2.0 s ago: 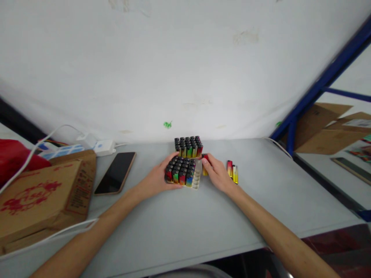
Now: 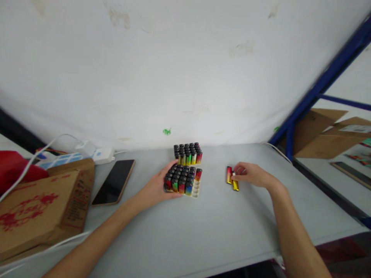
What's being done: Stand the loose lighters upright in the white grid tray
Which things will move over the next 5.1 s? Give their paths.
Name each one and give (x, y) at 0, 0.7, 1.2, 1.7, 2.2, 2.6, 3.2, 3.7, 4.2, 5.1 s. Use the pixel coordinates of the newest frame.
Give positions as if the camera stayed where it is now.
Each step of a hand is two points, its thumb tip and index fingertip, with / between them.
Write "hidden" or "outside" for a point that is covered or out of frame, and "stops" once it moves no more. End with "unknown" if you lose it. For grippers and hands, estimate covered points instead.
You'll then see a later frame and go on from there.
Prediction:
white and yellow lighter: (235, 181) (234, 158) (211, 164) (212, 172) (211, 173) (207, 170) (200, 181) (197, 182) (197, 179) (197, 179)
right hand: (232, 177)/(234, 174) (232, 155)/(231, 151) (212, 161)/(210, 159) (205, 167)/(216, 180) (205, 169)/(215, 180) (203, 168)/(205, 174) (201, 174)/(203, 178) (199, 182)/(200, 181) (215, 161)/(218, 170) (221, 156)/(220, 158)

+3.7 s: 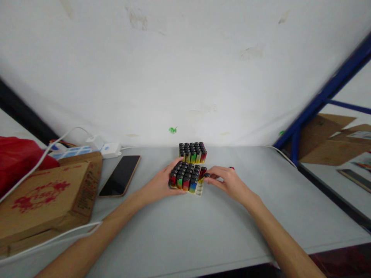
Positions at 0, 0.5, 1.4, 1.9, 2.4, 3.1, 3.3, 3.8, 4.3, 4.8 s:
red and yellow lighter: (232, 168) (232, 168) (233, 168) (225, 167) (221, 172) (219, 172) (218, 173) (219, 172) (208, 183) (201, 183)
right hand: (204, 179)/(204, 180) (220, 160)/(222, 170) (226, 156)/(224, 159) (213, 162)/(215, 173) (211, 169)/(212, 180) (208, 169)/(214, 181) (209, 171)/(214, 181) (208, 171)/(210, 173) (205, 178)/(203, 178) (199, 184)/(201, 184)

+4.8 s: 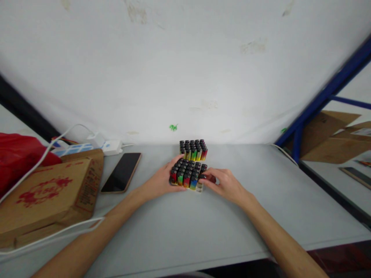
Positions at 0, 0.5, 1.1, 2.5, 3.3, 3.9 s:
red and yellow lighter: (202, 180) (207, 166) stops
partly filled white grid tray of lighters: (188, 175) (188, 175) (191, 167) (194, 167) (193, 171) (193, 171)
left hand: (185, 189)/(184, 155) (187, 188)/(183, 155) (192, 179)/(180, 147) (182, 140)/(187, 142) unknown
right hand: (200, 181)/(202, 180) (199, 181)/(209, 188) (199, 179)/(208, 179) (209, 137)/(195, 144) (208, 141)/(197, 143) (206, 152)/(202, 150)

